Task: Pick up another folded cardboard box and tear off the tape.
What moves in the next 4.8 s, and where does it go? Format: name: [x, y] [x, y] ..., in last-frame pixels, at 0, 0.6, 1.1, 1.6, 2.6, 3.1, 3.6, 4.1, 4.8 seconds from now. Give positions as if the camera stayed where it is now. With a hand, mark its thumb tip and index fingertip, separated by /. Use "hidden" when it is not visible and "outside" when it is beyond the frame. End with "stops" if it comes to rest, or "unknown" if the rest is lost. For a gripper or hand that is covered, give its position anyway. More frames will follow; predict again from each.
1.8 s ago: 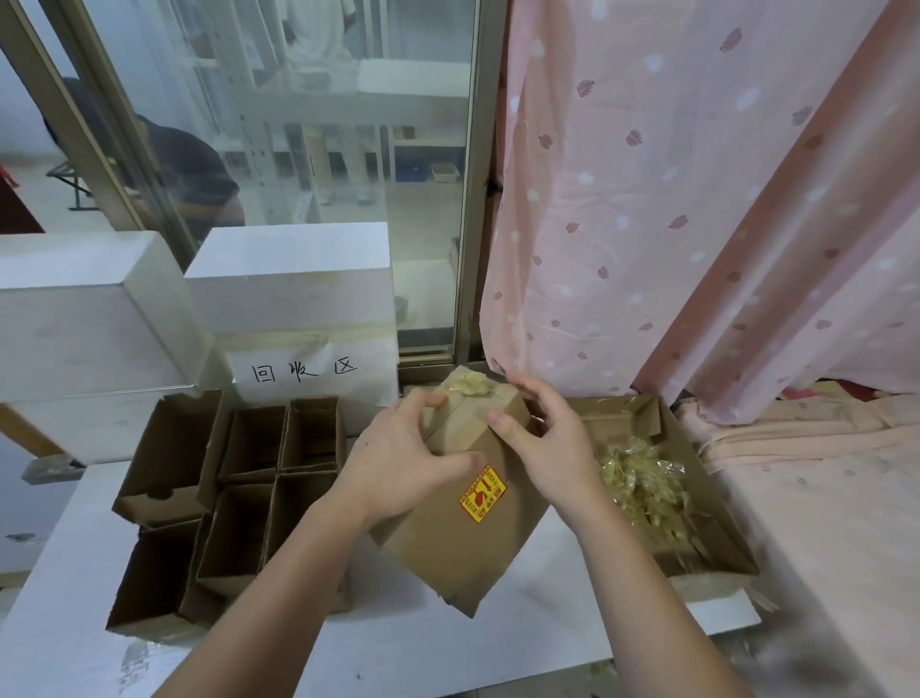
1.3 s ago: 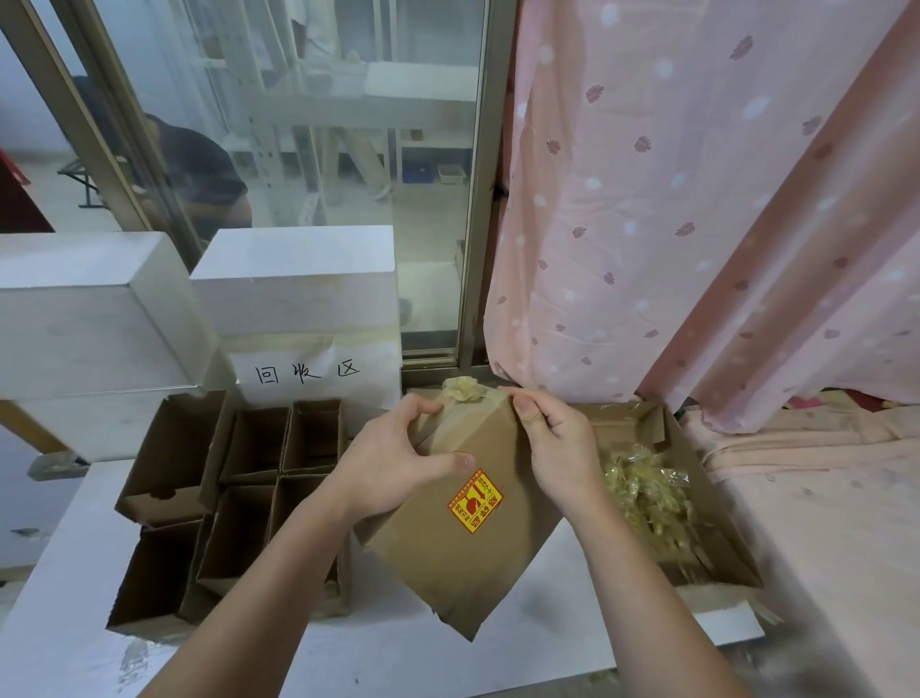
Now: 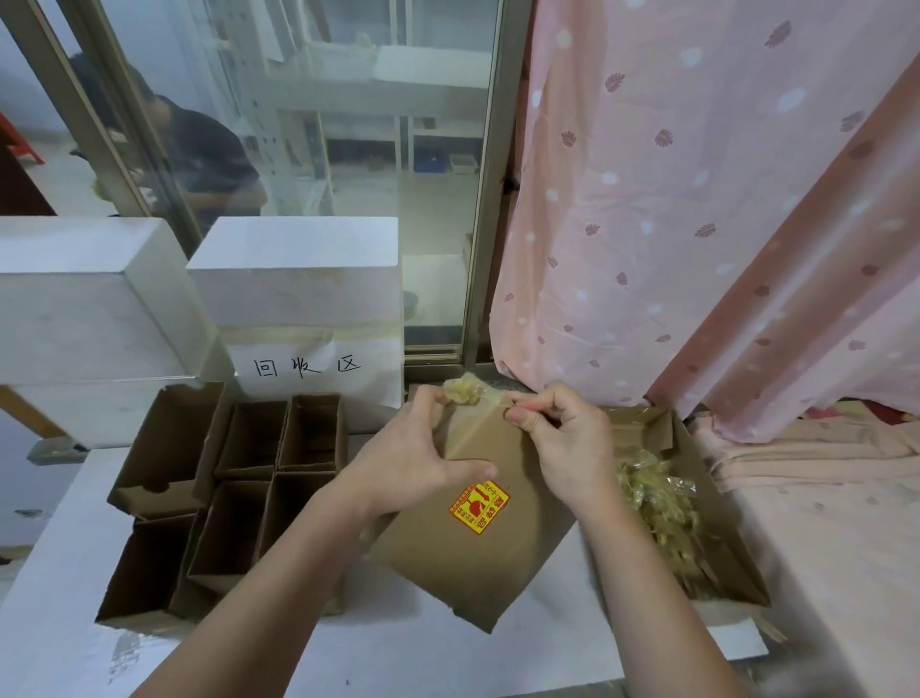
brown cardboard box with yellow sticker: [471, 511] [464, 509] [446, 491] [420, 472] [394, 495] [421, 504] [424, 496] [426, 505] [437, 496]
crumpled yellowish tape strip: [466, 390] [477, 392] [469, 404] [476, 428] [470, 477] [481, 468] [491, 435] [490, 447] [512, 409]
left hand: [498, 470]/[458, 401] [491, 469]/[463, 405] [463, 488]/[450, 407] [457, 498]/[454, 409] [421, 535]/[448, 435] [490, 527]/[449, 411] [479, 520]/[453, 409] [477, 526]/[452, 413] [488, 528]/[464, 408]
right hand: [509, 414]/[517, 419] [524, 402]/[532, 412] [512, 411]/[519, 411] [478, 453]/[473, 406] [460, 491]/[454, 463] [463, 446]/[470, 454] [479, 438]/[481, 427] [497, 450]/[478, 411] [511, 410]/[508, 392]

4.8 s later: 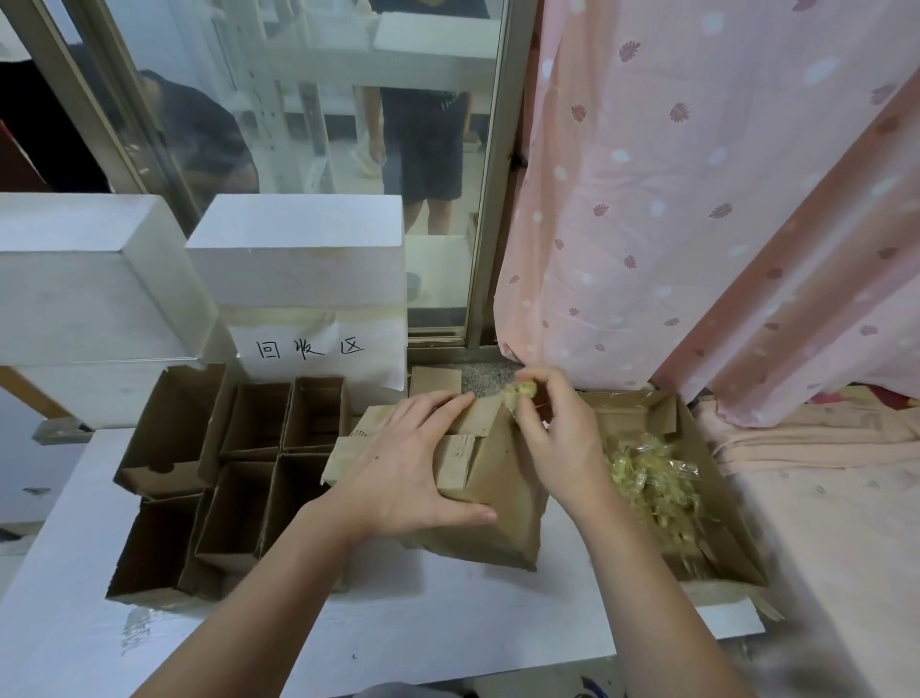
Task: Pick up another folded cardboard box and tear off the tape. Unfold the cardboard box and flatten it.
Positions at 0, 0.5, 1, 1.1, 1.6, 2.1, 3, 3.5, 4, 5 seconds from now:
brown cardboard box with yellow sticker: [443, 479] [419, 464] [424, 456] [432, 464] [502, 464] [543, 472] [531, 479] [506, 479] [470, 454] [478, 472]
crumpled yellowish tape strip: [519, 393] [488, 381] [536, 376] [549, 383] [590, 422] [683, 480] hidden hidden hidden hidden
left hand: [494, 512]/[470, 392] [470, 503]/[452, 380] [482, 511]/[475, 389] [491, 513]/[484, 394] [578, 511]/[547, 405] [630, 503]/[584, 412] [614, 521]/[582, 422] [560, 511]/[523, 390] [404, 429]/[391, 411] [449, 496]/[410, 404]
right hand: [518, 394]/[515, 376] [487, 395]/[477, 365] [533, 384]/[549, 371] [548, 389]/[558, 371] [583, 436]/[590, 406] [658, 486]/[668, 476] [608, 531]/[616, 415] [568, 521]/[560, 428] [529, 433]/[534, 389] [530, 502]/[573, 395]

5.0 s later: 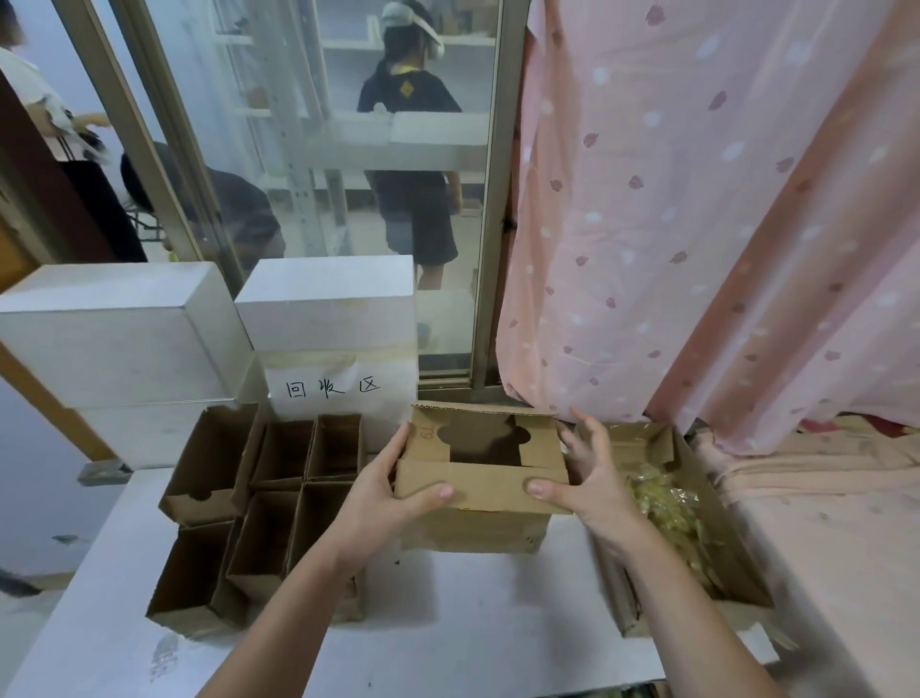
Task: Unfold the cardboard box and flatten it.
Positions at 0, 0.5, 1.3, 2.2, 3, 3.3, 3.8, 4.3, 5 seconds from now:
brown cardboard box with yellow sticker: [480, 478] [485, 483] [476, 462] [482, 438] [486, 451] [493, 457] [487, 439] [491, 448] [494, 521]
left hand: [455, 496]/[421, 423] [455, 512]/[422, 420] [446, 476]/[401, 392] [401, 436]/[398, 389] [415, 402]/[416, 381] [426, 413]/[413, 379] [446, 428]/[387, 373] [447, 441]/[410, 387] [456, 517]/[421, 466]
right hand: [525, 500]/[561, 413] [531, 492]/[564, 407] [502, 486]/[538, 403] [550, 463]/[552, 403] [547, 477]/[561, 389] [543, 443]/[570, 382] [523, 426]/[577, 364] [516, 466]/[554, 380] [523, 530]/[546, 462]

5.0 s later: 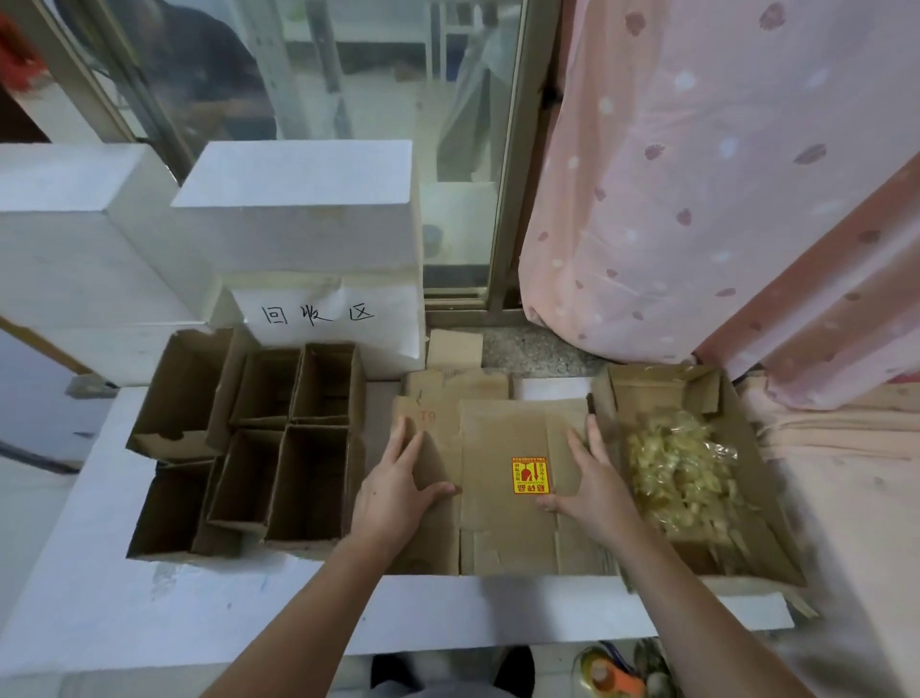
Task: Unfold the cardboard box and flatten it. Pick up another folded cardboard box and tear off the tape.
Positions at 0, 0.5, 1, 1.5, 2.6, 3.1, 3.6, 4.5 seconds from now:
brown cardboard box with yellow sticker: [500, 486] [472, 427] [461, 429] [461, 427] [399, 467] stops
narrow cardboard box with notched flaps: [187, 393] [187, 393] [187, 393] [187, 393] [204, 390] [198, 402] [235, 388] [249, 398]
left hand: [456, 481]/[419, 418] [432, 424]/[403, 392] [459, 464]/[441, 416] [458, 465]/[441, 416] [106, 423]/[88, 370] outside [62, 423]/[70, 386] [127, 435]/[129, 383]
right hand: [532, 499]/[568, 419] [495, 434]/[523, 379] [480, 460]/[485, 422] [478, 452]/[483, 416] [164, 386]/[151, 334] [68, 430]/[76, 391] [142, 428]/[174, 385] [177, 442]/[198, 383]

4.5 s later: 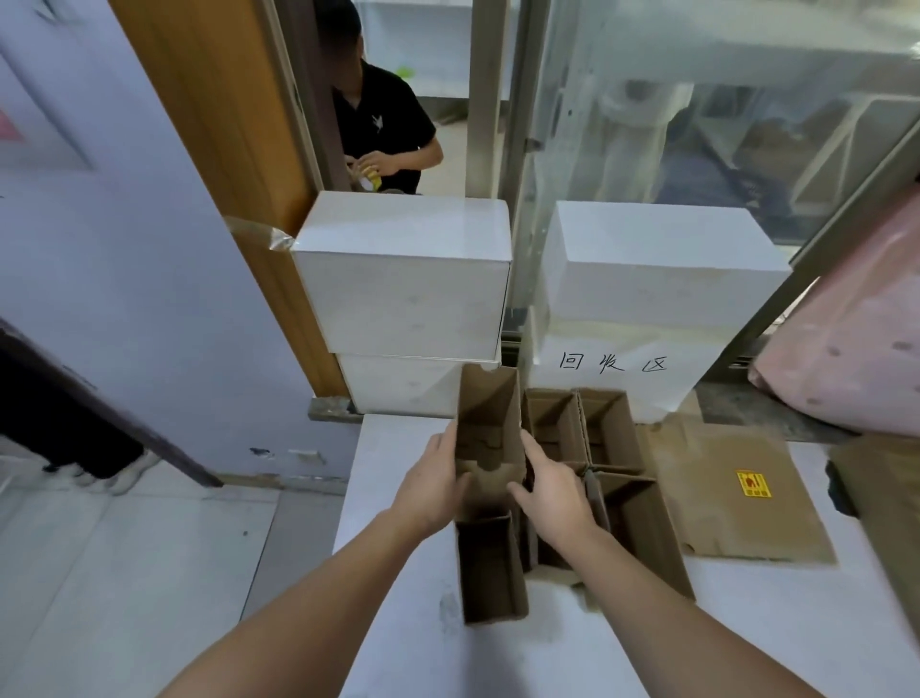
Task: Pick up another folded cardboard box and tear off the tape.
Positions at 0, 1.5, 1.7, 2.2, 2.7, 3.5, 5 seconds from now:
narrow cardboard box with notched flaps: [489, 436] [674, 423] [728, 449] [742, 435] [740, 447] [765, 470] [786, 512]
left hand: [471, 471]/[468, 419] [754, 460]/[704, 368] [842, 465]/[790, 387] [823, 449]/[816, 385] [857, 419]/[792, 384] outside/[842, 410] outside
right hand: [512, 482]/[528, 424] [768, 501]/[890, 412] [857, 511]/outside [876, 478]/[917, 403] [869, 528]/[870, 419] outside outside

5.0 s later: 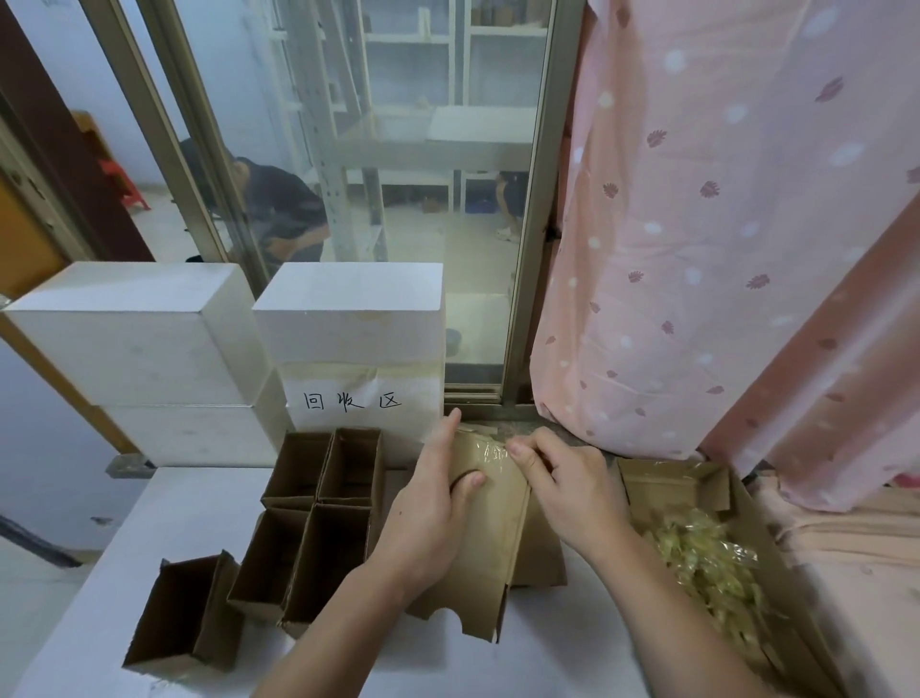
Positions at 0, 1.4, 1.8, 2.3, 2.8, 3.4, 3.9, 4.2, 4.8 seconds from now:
narrow cardboard box with notched flaps: [477, 530] [462, 533] [464, 535] [454, 532] [438, 530] [443, 533] [444, 534] [433, 531] [441, 536]
left hand: [478, 469]/[456, 406] [480, 509]/[403, 407] [472, 507]/[418, 404] [470, 506]/[412, 396] [487, 514]/[418, 397] [497, 526]/[401, 408] [514, 542]/[438, 427] [501, 536]/[427, 425] [512, 540]/[432, 427]
right hand: [514, 444]/[516, 456] [461, 448]/[458, 426] [463, 413]/[461, 424] [483, 423]/[461, 423] [467, 429]/[464, 434] [462, 440]/[470, 452] [478, 434]/[484, 444] [443, 459]/[449, 429] [456, 452]/[451, 423]

